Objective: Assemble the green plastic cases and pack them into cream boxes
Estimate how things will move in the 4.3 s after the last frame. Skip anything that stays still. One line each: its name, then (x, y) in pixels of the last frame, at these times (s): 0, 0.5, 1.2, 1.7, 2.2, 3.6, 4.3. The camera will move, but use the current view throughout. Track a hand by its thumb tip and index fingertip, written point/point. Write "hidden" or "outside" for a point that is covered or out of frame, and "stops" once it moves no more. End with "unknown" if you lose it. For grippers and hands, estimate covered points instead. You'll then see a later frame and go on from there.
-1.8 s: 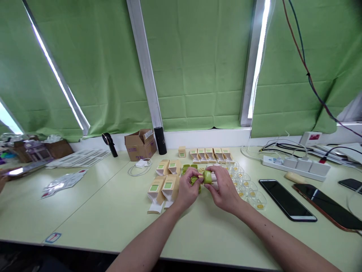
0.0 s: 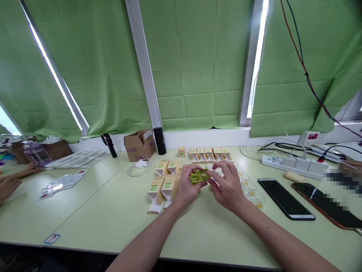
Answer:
green plastic lid: (199, 176) (200, 179) (200, 179) (200, 178) (200, 177) (194, 168) (190, 165)
left hand: (205, 182)/(201, 171) (205, 184)/(206, 175) (205, 184)/(205, 173) (204, 182)/(204, 173) (202, 181)/(202, 171) (196, 173)/(191, 163) (186, 162)/(191, 168)
right hand: (212, 178)/(206, 174) (213, 178)/(206, 179) (211, 176)/(208, 179) (211, 176)/(208, 179) (211, 176)/(208, 180) (209, 187)/(207, 185) (198, 206)/(203, 207)

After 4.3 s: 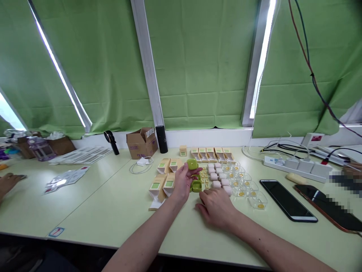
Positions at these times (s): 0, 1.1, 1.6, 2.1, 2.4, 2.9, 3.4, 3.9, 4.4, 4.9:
green plastic lid: (192, 164) hidden (200, 197) stops
cream box with green label: (183, 151) (183, 151) (183, 151) (183, 151) (183, 151) (183, 151) (184, 150) (185, 151) (188, 152) (193, 149)
left hand: (188, 161)/(193, 167) (194, 190)/(196, 196) (188, 206)/(193, 211) (187, 206)/(194, 209) (188, 206)/(193, 208) (184, 162)/(185, 159) (188, 155)/(186, 150) (189, 157)/(188, 153) (190, 157)/(186, 149) (189, 149)/(187, 141)
right hand: (199, 205)/(204, 205) (214, 177)/(217, 181) (210, 181)/(215, 188) (209, 182)/(214, 189) (209, 183)/(214, 189) (208, 184)/(212, 190) (212, 184)/(213, 190) (208, 183)/(211, 187) (208, 182)/(212, 185) (217, 173)/(215, 164)

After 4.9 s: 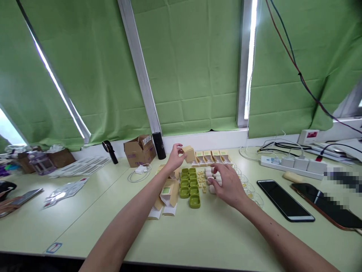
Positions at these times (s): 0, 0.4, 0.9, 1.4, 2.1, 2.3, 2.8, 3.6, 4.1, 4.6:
cream box with green label: (189, 154) (212, 200) (216, 205) (214, 204) (207, 181) (202, 173) (202, 178) (201, 180) (202, 181) (194, 181)
left hand: (185, 154)/(182, 146) (207, 202)/(208, 188) (198, 196)/(206, 181) (202, 208)/(206, 190) (207, 184)/(205, 174) (201, 179)/(197, 166) (197, 186)/(200, 175) (196, 187)/(201, 176) (195, 187)/(200, 176) (195, 185)/(193, 173)
right hand: (212, 178)/(210, 168) (230, 192)/(221, 184) (233, 209)/(221, 192) (234, 208)/(223, 191) (225, 168)/(223, 160) (213, 166)/(212, 159) (207, 185)/(203, 168) (207, 189)/(206, 171) (208, 186)/(207, 172) (208, 184)/(206, 176)

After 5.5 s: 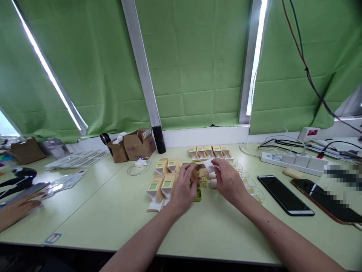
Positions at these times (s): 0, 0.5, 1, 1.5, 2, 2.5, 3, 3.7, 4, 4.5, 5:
cream box with green label: (201, 172) (199, 172) (198, 171) (198, 172) (203, 170) (198, 167) (202, 168) (197, 165) (198, 165) (195, 165) (191, 165)
assembled green and clear case with yellow handle: hidden hidden (198, 171) (199, 171) (202, 170) (205, 170) (210, 183) (221, 189) (221, 206) (218, 192) (217, 195)
left hand: (195, 178)/(198, 166) (195, 178)/(195, 161) (195, 177)/(193, 161) (194, 178)/(194, 162) (197, 180)/(202, 165) (194, 177)/(197, 161) (193, 177)/(199, 162) (189, 173)/(194, 158) (190, 174)/(194, 159) (190, 172)/(189, 157) (190, 168)/(185, 155)
right hand: (217, 168)/(210, 163) (215, 173)/(205, 167) (214, 172)/(205, 169) (210, 177)/(204, 171) (208, 171)/(207, 175) (210, 166)/(210, 169) (207, 172)/(214, 176) (216, 181)/(222, 186) (225, 201)/(224, 204) (216, 180)/(218, 185) (214, 185)/(215, 190)

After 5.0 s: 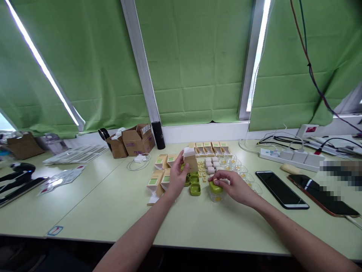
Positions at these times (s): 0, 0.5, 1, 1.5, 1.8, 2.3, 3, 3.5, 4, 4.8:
cream box with green label: (190, 161) (192, 163) (194, 163) (197, 161) (199, 159) (199, 159) (199, 159) (199, 159) (199, 159) (203, 161)
left hand: (190, 164)/(184, 151) (186, 162)/(187, 156) (189, 162)/(192, 159) (189, 163)/(188, 155) (197, 171)/(194, 156) (197, 170)/(194, 157) (196, 179)/(193, 158) (196, 169)/(193, 158) (192, 166)/(192, 157) (189, 165)/(191, 156)
right hand: (213, 180)/(214, 185) (213, 183)/(212, 186) (203, 165)/(201, 161) (202, 160)/(200, 162) (203, 159)/(202, 159) (203, 160)/(202, 160) (203, 159)/(202, 161) (204, 158)/(203, 159) (204, 158)/(204, 160) (205, 156)/(203, 157)

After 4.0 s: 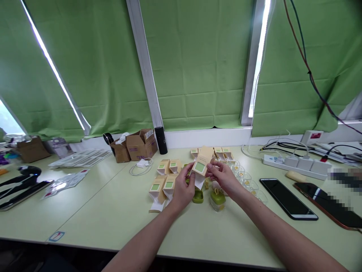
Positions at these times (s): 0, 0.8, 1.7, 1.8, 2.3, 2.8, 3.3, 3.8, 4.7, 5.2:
cream box with green label: (202, 165) (206, 167) (206, 168) (205, 169) (199, 165) (183, 141) (184, 153) (186, 154) (190, 154) (190, 154)
assembled green and clear case with yellow handle: (218, 199) (218, 199) (218, 199) (218, 199) (218, 199) (218, 199) (218, 199) (218, 199) (220, 198) (207, 180)
left hand: (195, 172)/(195, 163) (193, 171)/(194, 161) (200, 173)/(197, 175) (199, 172)/(197, 175) (185, 170)/(193, 172) (178, 146)/(177, 150) (184, 150)/(180, 152) (183, 152)/(181, 152) (225, 204)/(219, 196) (213, 181)/(211, 174)
right hand: (207, 164)/(207, 166) (209, 162)/(207, 163) (208, 165)/(207, 166) (208, 164)/(206, 167) (229, 157)/(227, 158) (233, 161)/(229, 162) (231, 162)/(227, 163) (231, 162)/(227, 163) (231, 163)/(227, 164) (213, 182)/(212, 173)

